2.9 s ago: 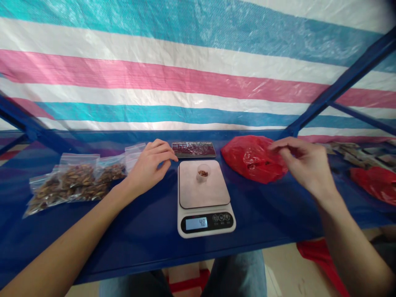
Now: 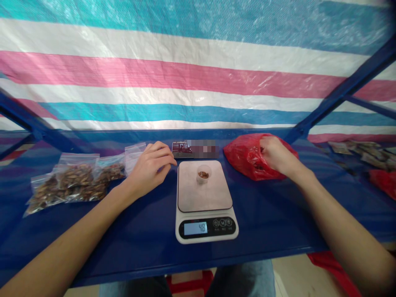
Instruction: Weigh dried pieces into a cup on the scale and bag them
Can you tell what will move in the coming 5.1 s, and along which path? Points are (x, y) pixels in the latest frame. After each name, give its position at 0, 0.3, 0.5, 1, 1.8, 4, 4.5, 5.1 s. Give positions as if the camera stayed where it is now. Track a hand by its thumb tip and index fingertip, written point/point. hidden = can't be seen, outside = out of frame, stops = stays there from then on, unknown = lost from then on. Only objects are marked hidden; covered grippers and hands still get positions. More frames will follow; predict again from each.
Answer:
pinch of brown dried pieces: hidden (265, 144) (266, 140) (203, 171) (201, 174) hidden hidden hidden

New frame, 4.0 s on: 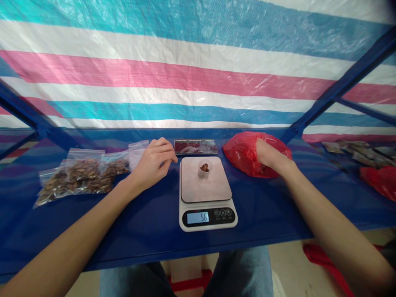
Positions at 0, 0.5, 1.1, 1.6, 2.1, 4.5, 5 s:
pinch of brown dried pieces: hidden hidden (263, 138) (240, 141) (204, 166) hidden hidden

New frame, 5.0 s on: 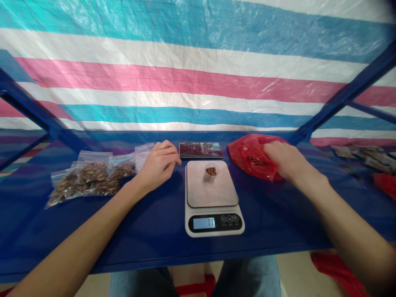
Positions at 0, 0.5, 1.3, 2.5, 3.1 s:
pinch of brown dried pieces: hidden hidden hidden (279, 132) (211, 170)
right hand: (266, 154)/(263, 157) (257, 156)/(249, 149) (262, 151)/(254, 153) (283, 137)/(272, 133) (212, 168)/(209, 174)

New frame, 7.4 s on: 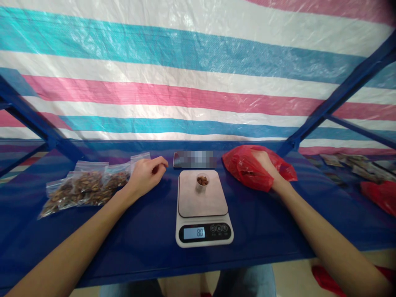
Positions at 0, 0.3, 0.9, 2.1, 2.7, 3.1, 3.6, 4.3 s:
pinch of brown dried pieces: hidden (256, 154) (231, 155) hidden hidden hidden hidden hidden
pinch of brown dried pieces: hidden hidden hidden hidden hidden hidden (264, 148) (199, 179)
right hand: (247, 153)/(247, 161) (248, 156)/(248, 159) (231, 155)/(230, 156) (237, 155)/(232, 156) (249, 161)/(242, 163) unknown

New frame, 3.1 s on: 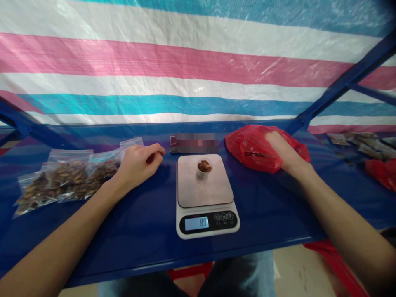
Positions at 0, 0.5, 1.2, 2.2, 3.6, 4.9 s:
small clear zip bag: (130, 147) (130, 147) (130, 147) (130, 147) (130, 147) (136, 155)
pinch of brown dried pieces: hidden (279, 126) (201, 166) (203, 164) hidden hidden
single brown dried piece: hidden hidden hidden (184, 199) (214, 159) hidden
left hand: (159, 153)/(163, 157) (158, 152)/(162, 157) (158, 153)/(163, 157) (158, 153)/(163, 156) (159, 154)/(164, 157) (139, 160)/(142, 162)

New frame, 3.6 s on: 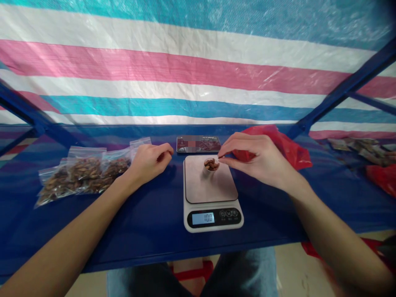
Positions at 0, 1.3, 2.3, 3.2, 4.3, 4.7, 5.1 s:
small clear zip bag: (139, 147) (144, 154) (193, 106) (199, 111) (200, 110) (194, 114) (190, 107)
left hand: (166, 153)/(170, 156) (147, 159)/(150, 160) (198, 99)/(193, 107) (202, 110)/(198, 116) (193, 111)/(188, 115) (191, 111)/(183, 114) (189, 95)/(181, 103)
right hand: (220, 158)/(220, 159) (234, 142)/(225, 137) (184, 80)/(199, 93) (193, 99)/(198, 118) (210, 112)/(207, 104) (209, 108)/(191, 110) (199, 109)/(192, 115)

